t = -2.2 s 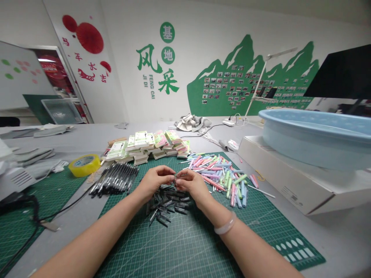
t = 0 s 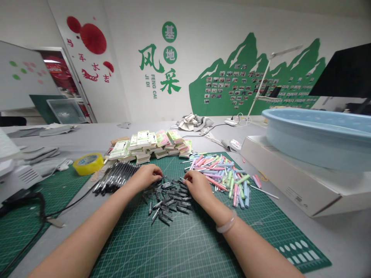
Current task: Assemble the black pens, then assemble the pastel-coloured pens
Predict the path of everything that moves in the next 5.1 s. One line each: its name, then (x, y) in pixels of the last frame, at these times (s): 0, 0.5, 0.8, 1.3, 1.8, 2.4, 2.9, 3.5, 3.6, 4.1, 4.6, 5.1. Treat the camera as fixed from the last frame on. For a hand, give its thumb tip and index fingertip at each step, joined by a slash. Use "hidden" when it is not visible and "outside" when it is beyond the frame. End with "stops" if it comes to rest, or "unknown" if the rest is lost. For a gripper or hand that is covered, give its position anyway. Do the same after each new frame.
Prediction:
black pen clip: hidden hidden hidden hidden (172, 170) (170, 165) (180, 174) stops
left hand: (161, 178)/(163, 178) (161, 180)/(163, 181) (161, 172)/(165, 173) (167, 177)/(170, 177) (172, 169)/(175, 168) (171, 169)/(171, 165) (178, 175)/(178, 174) (180, 176)/(184, 170) (180, 177)/(184, 170) (179, 176)/(182, 169) (179, 175)/(183, 170) (180, 176)/(186, 174)
right hand: (185, 181)/(185, 180) (185, 182)/(184, 181) (185, 182)/(184, 181) (184, 179)/(183, 178) (181, 179)/(179, 172) (182, 177)/(181, 172) (182, 177)/(181, 173) (181, 177)/(182, 174) (181, 178)/(183, 176) (181, 178)/(182, 176) (180, 179)/(182, 178) (180, 180)/(183, 180)

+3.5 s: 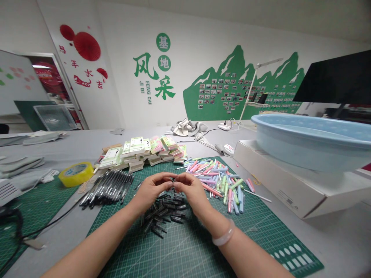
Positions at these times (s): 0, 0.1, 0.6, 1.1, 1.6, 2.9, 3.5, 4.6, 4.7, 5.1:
black pen clip: (173, 181) (173, 182) (173, 181) (173, 181) (173, 184) (173, 185) (148, 187) hidden hidden hidden
clear pen cap: (173, 187) (173, 188) (172, 187) (172, 187) (171, 189) (172, 188) (147, 189) hidden hidden hidden
black pen clip: hidden hidden hidden hidden hidden hidden hidden (159, 184) (163, 186) (169, 184)
left hand: (173, 184)/(177, 177) (173, 185)/(177, 177) (173, 184)/(176, 177) (172, 183)/(177, 177) (174, 183)/(179, 181) (172, 186)/(173, 185) (149, 183)/(151, 184) (156, 182)/(156, 183) (160, 184)/(161, 186) (151, 187)/(149, 187)
right hand: (175, 185)/(176, 182) (174, 186)/(176, 183) (174, 186)/(176, 183) (173, 188)/(176, 185) (173, 188)/(176, 188) (172, 190)/(175, 189) (175, 191)/(174, 187) (174, 190)/(171, 186) (172, 190)/(169, 183) (172, 189)/(170, 197)

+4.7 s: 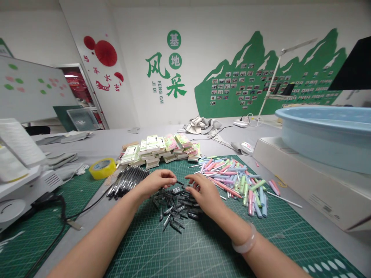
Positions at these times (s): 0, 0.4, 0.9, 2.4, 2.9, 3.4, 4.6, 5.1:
black pen clip: (180, 183) (186, 181) (185, 182) (187, 176) (187, 179) (186, 183) stops
clear pen cap: hidden hidden (162, 182) (185, 182) (186, 184) stops
left hand: (177, 181)/(178, 183) (167, 183)/(165, 183) (160, 183)/(161, 184) (186, 182)/(182, 179) (187, 178)/(187, 178) (186, 180)/(183, 178) (188, 181)/(186, 181) (186, 181)/(183, 179)
right hand: (189, 188)/(185, 180) (188, 186)/(187, 194) (189, 186)/(186, 193) (190, 182)/(184, 179) (189, 184)/(184, 185) (189, 189)/(194, 180) (190, 191)/(188, 187) (189, 193)/(189, 182)

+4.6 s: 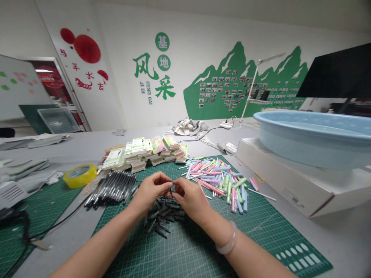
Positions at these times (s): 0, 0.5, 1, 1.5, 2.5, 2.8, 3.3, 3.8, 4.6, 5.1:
black pen clip: (173, 185) (173, 185) (172, 184) (175, 184) (148, 183) hidden hidden hidden hidden hidden
clear pen cap: (172, 189) (172, 189) (171, 188) (174, 187) (146, 185) hidden hidden hidden hidden hidden
left hand: (174, 184)/(171, 184) (172, 184)/(168, 182) (172, 183)/(171, 181) (174, 185)/(174, 183) (147, 181)/(147, 182) (138, 182)/(139, 182) (138, 188)/(137, 189) (150, 178)/(150, 178) (138, 182)/(141, 181) (137, 192)/(141, 186)
right hand: (176, 194)/(173, 190) (175, 196)/(174, 184) (175, 190)/(176, 184) (176, 190)/(178, 183) (175, 186)/(177, 182) (176, 187)/(176, 184) (176, 188)/(176, 185) (175, 189)/(173, 186) stops

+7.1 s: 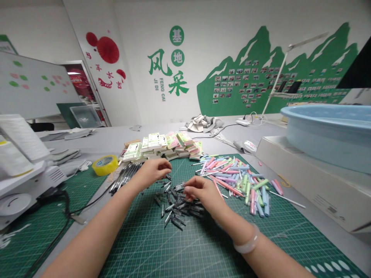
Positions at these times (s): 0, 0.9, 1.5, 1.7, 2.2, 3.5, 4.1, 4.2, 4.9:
clear pen cap: (184, 186) (185, 185) (186, 186) (186, 186) (187, 186) (161, 174) hidden hidden hidden
black pen clip: hidden (165, 171) (184, 175) (186, 178) (189, 181) (163, 173) hidden hidden hidden
left hand: (170, 172)/(171, 171) (165, 172)/(165, 173) (188, 179)/(189, 174) (188, 180)/(189, 174) (189, 181)/(190, 179) (161, 173)/(164, 171) (159, 180)/(164, 179) (160, 178)/(164, 178) (176, 185)/(177, 185)
right hand: (185, 189)/(186, 188) (187, 188)/(188, 187) (189, 184)/(190, 183) (189, 185)/(191, 183) (188, 185)/(193, 185) (193, 183)/(191, 183) stops

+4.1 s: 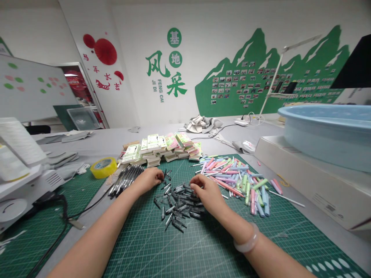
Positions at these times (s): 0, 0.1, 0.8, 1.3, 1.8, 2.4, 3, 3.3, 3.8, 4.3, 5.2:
clear pen cap: hidden hidden hidden (188, 185) (189, 184) (190, 181) (190, 182) (190, 182) (189, 185) (191, 184) (161, 173)
black pen clip: hidden hidden hidden hidden (175, 186) (185, 184) (184, 182) (187, 180) (188, 181) (191, 180) (163, 172)
left hand: (159, 182)/(164, 181) (160, 180)/(163, 179) (177, 187)/(177, 186) (180, 177)/(182, 174) (173, 185)/(174, 185) (183, 183)/(186, 183) (187, 182)/(185, 180) (187, 182)/(186, 178) (187, 180)/(188, 178) (190, 182)/(191, 181) (163, 170)/(164, 169)
right hand: (194, 186)/(191, 186) (194, 186)/(191, 186) (194, 185)/(191, 185) (191, 185)/(191, 184) (191, 183)/(190, 182) (192, 181)/(190, 180) (194, 181)/(195, 179) (195, 180)/(195, 179) (191, 186)/(187, 184) (192, 185)/(190, 184) (194, 181)/(195, 176)

